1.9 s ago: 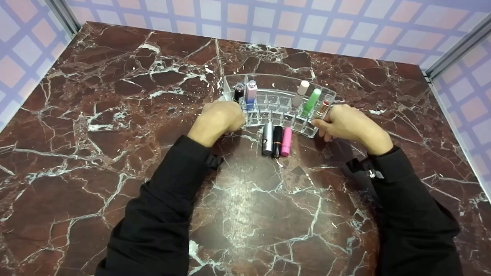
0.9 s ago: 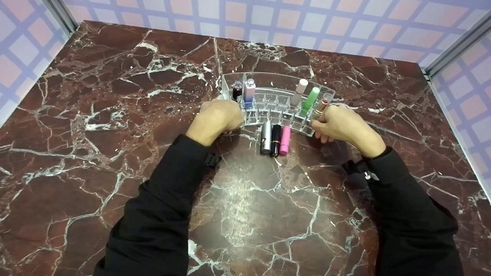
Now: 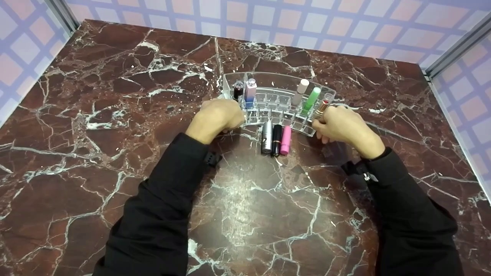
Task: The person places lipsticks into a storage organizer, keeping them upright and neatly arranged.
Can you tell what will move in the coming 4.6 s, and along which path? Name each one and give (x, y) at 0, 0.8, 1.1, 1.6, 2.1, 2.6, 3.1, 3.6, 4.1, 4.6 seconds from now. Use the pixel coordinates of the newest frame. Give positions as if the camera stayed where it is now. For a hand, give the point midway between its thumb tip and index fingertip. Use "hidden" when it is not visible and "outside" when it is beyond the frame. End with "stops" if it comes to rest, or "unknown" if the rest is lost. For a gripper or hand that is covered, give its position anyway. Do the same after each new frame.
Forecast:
silver lipstick: (267, 136) (267, 136) (267, 138) (258, 145) (257, 147) (259, 147) (259, 147) (259, 147) (258, 145) (271, 137)
left hand: (230, 120) (262, 124) (260, 127) (254, 134) (256, 135) (257, 134) (257, 133) (257, 133) (258, 132) (265, 116)

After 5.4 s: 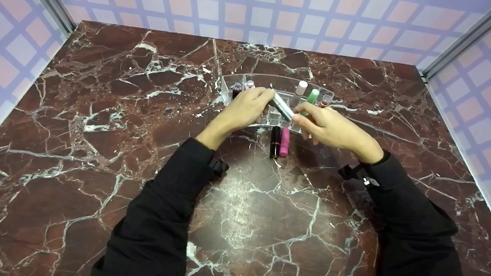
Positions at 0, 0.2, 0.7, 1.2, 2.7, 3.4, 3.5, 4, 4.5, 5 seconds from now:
silver lipstick: (282, 106) (284, 106) (285, 107) (283, 107) (280, 109) (281, 109) (281, 109) (281, 109) (279, 106) (272, 92)
left hand: (273, 97) (277, 98) (278, 96) (277, 94) (280, 91) (281, 91) (281, 91) (281, 91) (279, 86) (273, 73)
right hand: (290, 116) (289, 119) (289, 122) (286, 122) (282, 127) (281, 128) (281, 128) (281, 128) (286, 123) (296, 126)

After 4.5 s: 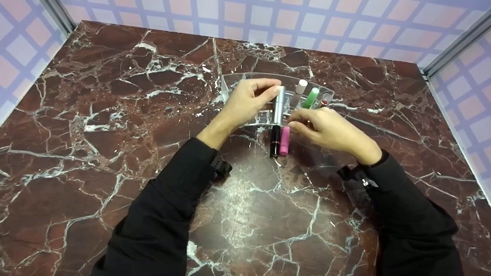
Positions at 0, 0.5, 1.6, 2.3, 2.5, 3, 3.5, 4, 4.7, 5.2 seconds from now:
silver lipstick: (278, 105) (272, 91) (265, 86) (263, 90) stops
left hand: (279, 85) (273, 72) (265, 77) (262, 80) (261, 81) (261, 82) (261, 82) (259, 81) (241, 77) (227, 94)
right hand: (286, 122) (296, 125) (304, 128) stops

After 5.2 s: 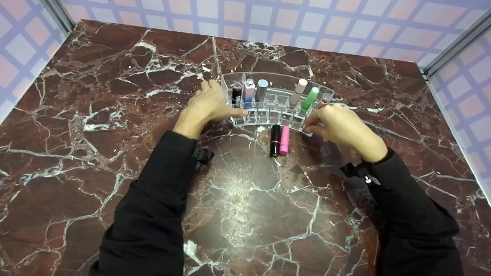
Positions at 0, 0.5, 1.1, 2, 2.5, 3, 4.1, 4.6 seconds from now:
left hand: (227, 93) (231, 113) stops
right hand: (303, 127) (303, 127) (303, 127) (303, 127) (305, 125) (304, 126) (287, 132) (286, 134)

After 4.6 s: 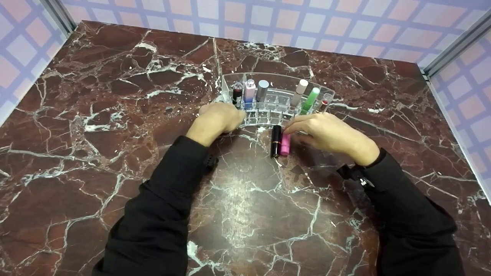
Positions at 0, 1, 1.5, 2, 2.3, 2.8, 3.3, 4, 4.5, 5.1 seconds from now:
hot pink lipstick: (285, 143) (291, 145) (292, 146) (292, 146) (292, 147) (291, 129) (287, 110) (283, 110) (278, 108) (276, 109)
left hand: (233, 116) (233, 116) (233, 116) (234, 117) (232, 117) (233, 117) (240, 117) (268, 120) (262, 118) (261, 118)
right hand: (287, 135) (290, 136) (290, 137) (290, 137) (289, 137) (291, 122) (288, 106) (284, 106) stops

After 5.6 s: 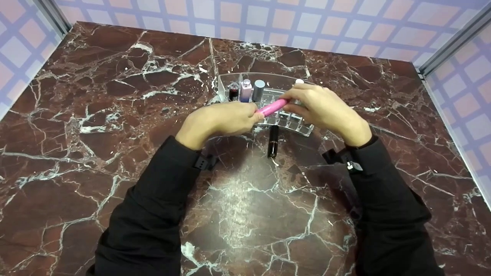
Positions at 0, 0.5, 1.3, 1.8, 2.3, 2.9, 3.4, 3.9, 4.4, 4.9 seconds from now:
hot pink lipstick: (272, 107) (272, 106) (273, 107) (275, 116) (277, 117) (277, 117) (276, 118) (277, 118) (280, 108) (285, 91)
left hand: (256, 118) (256, 121) (263, 125) (267, 134) (269, 135) (271, 135) (270, 136) (269, 135) (258, 128) (238, 119)
right hand: (280, 103) (278, 101) (277, 96) (277, 101) (278, 102) (277, 102) (276, 103) (276, 101) (279, 93) (285, 80)

